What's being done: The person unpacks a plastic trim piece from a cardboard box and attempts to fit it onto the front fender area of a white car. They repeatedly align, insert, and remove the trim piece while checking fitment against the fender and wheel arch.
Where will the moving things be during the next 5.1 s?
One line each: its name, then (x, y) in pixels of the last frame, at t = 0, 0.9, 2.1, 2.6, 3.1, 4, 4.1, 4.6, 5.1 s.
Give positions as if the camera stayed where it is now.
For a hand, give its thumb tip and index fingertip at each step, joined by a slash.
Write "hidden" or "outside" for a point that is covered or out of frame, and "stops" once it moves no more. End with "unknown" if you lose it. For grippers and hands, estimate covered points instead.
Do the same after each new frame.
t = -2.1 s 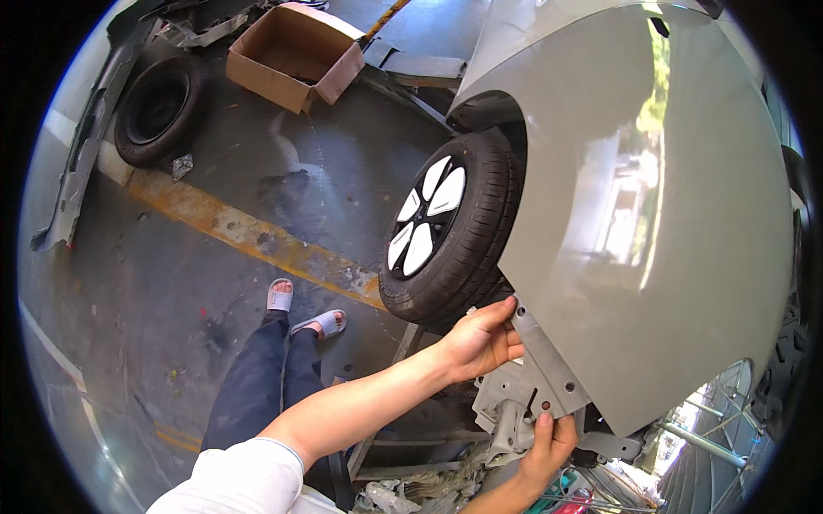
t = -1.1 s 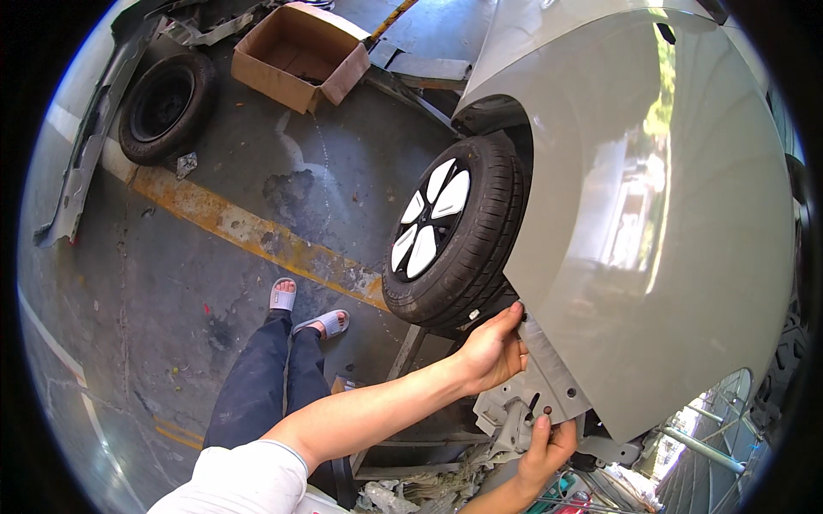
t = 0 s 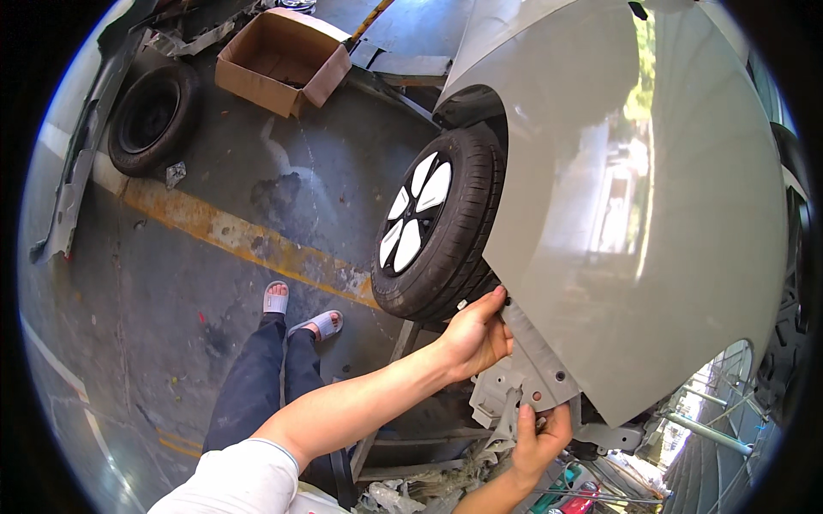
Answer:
silver stamped metal bracket: (504, 428) (494, 410) (516, 423) (523, 440) (528, 455) (540, 462) (536, 466) (543, 452) (526, 448)
left hand: (502, 288)/(531, 287) (501, 288)/(531, 288) (489, 290)/(509, 299) (478, 286)/(499, 289) (484, 288)/(507, 291) (477, 283)/(501, 287) (479, 284)/(503, 289) (479, 285)/(503, 289) (487, 285)/(510, 291)
right hand: (528, 407)/(538, 393) (530, 410)/(532, 395) (524, 439)/(543, 434) (516, 477)/(518, 481) (539, 491)/(540, 498) (542, 495)/(544, 504) (542, 494)/(545, 503) (554, 478)/(573, 486) (549, 464)/(554, 466)

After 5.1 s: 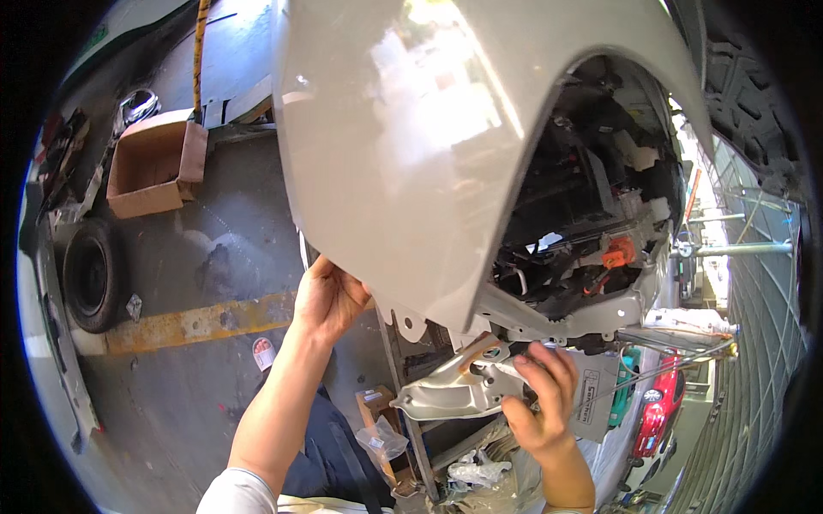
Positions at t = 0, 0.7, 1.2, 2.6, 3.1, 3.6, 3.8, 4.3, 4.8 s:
silver stamped metal bracket: (463, 384) (431, 400) (422, 403) (410, 398) (405, 398) (403, 396) (402, 395) (417, 399) (416, 400)
right hand: (510, 390)/(510, 393) (490, 399)/(472, 390) (484, 408)/(475, 381) (470, 413)/(471, 388) (466, 414)/(472, 387) (467, 408)/(464, 392) (463, 409)/(462, 390) (453, 415)/(464, 378) (468, 398)/(459, 374)

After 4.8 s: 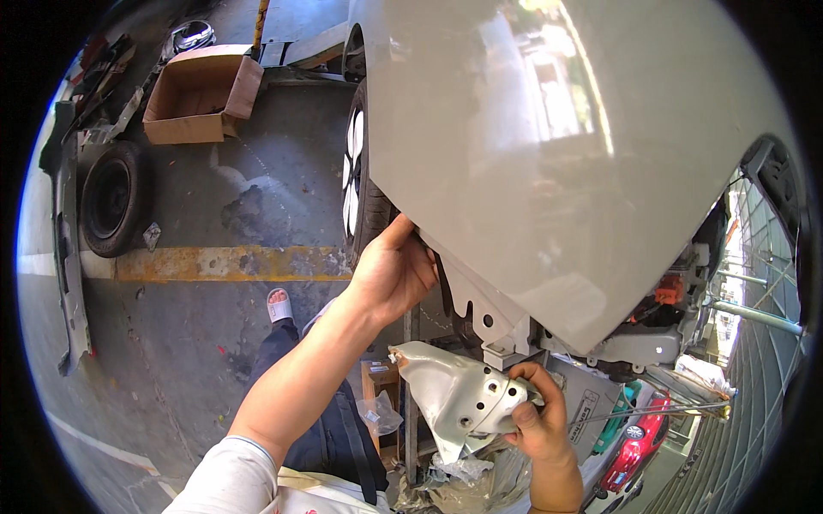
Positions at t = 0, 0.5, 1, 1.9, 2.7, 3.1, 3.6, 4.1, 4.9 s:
silver stamped metal bracket: (460, 400) (469, 390) (469, 386) (471, 381) (467, 373) (456, 416) (271, 458) (209, 484) (74, 380)
black fender bracket: (445, 293) (445, 292) (440, 287) hidden (414, 261) (358, 372) (256, 466) outside (204, 491)
left hand: (410, 213)/(446, 211) (410, 212)/(445, 212) (409, 214)/(442, 213) (407, 211)/(442, 202) (387, 225)/(402, 219) (339, 339)/(346, 319) (263, 461)/(250, 405) (206, 510)/(221, 444) (97, 415)/(127, 413)
right hand: (520, 408)/(506, 379) (520, 390)/(511, 370) (520, 386)/(512, 371) (522, 383)/(511, 364) (524, 367)/(506, 354) (532, 415)/(491, 393) outside/(362, 511) outside/(264, 505) outside/(252, 489)

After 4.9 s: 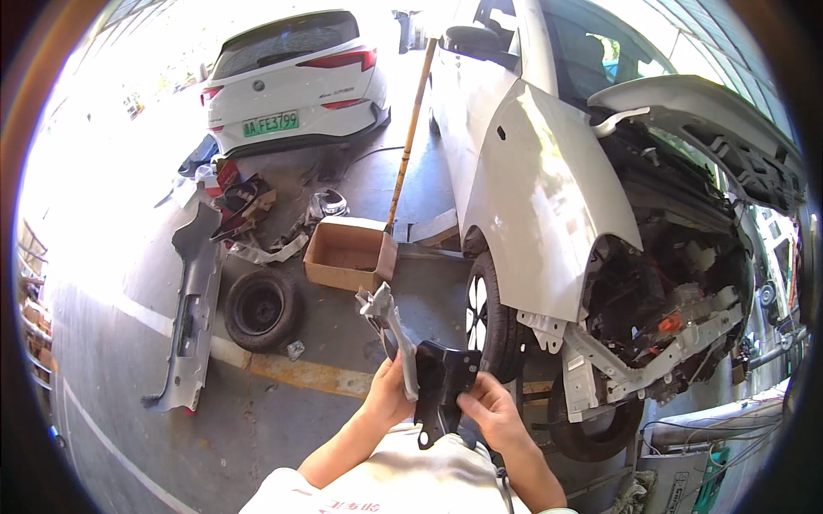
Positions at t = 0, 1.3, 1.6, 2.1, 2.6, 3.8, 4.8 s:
silver stamped metal bracket: (392, 334) (440, 362) (478, 372) (510, 373) (482, 375) (647, 276) (647, 272)
black fender bracket: (444, 385) (476, 405) (509, 410) (555, 410) (538, 402) (520, 368) (538, 337)
left hand: (397, 351)/(423, 348) (446, 376)/(459, 378) (485, 387)/(494, 380) (527, 393)/(534, 389) (497, 387)/(507, 386) (495, 349)/(502, 345) (508, 316)/(517, 312)
right hand: (464, 396)/(468, 383) (525, 425)/(528, 411) (516, 431)/(536, 405) (558, 423)/(550, 403) (555, 411)/(549, 391) (654, 275)/(650, 271) (538, 361)/(539, 357)

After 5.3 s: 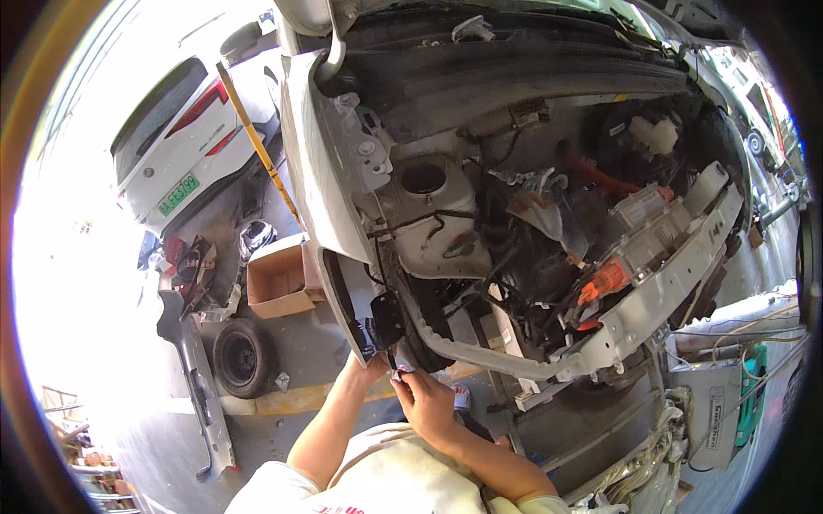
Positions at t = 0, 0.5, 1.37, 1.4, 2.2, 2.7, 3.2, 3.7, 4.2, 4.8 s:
black fender bracket: (387, 321) (405, 337) hidden hidden hidden hidden hidden hidden hidden hidden
left hand: (374, 327)/(384, 327) (383, 332)/(391, 330) (393, 319)/(406, 311) stops
right hand: (396, 384)/(403, 381) (406, 384)/(410, 381) (424, 371)/(431, 369) (424, 371)/(432, 369) (428, 369)/(434, 367) (428, 372)/(433, 368) (430, 373)/(432, 365) (432, 370)/(434, 365) (432, 371)/(436, 369) (433, 371)/(437, 372)

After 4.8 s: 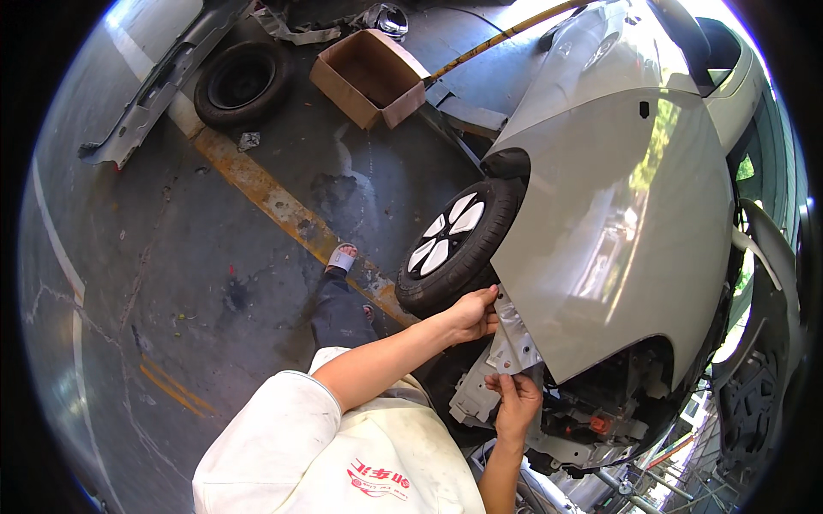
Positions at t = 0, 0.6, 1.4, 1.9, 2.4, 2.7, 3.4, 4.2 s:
silver stamped metal bracket: hidden hidden (655, 395) (655, 395) (655, 395) (645, 372) (631, 436) (406, 374)
black fender bracket: hidden hidden (513, 319) (517, 313) (488, 325) (480, 321) (467, 325) (360, 365)
left hand: (495, 286)/(513, 295) (484, 284)/(493, 290) (513, 288)/(519, 291) (516, 287)/(522, 292) (508, 282)/(514, 285) (503, 275)/(511, 280) (475, 261)/(483, 277) (379, 339)/(400, 337)
right hand: (504, 376)/(502, 376) (489, 370)/(488, 370) (484, 362)/(487, 369) (484, 361)/(490, 365) (603, 395)/(618, 400) (617, 374)/(635, 375) (584, 430)/(613, 431) (432, 386)/(420, 355)

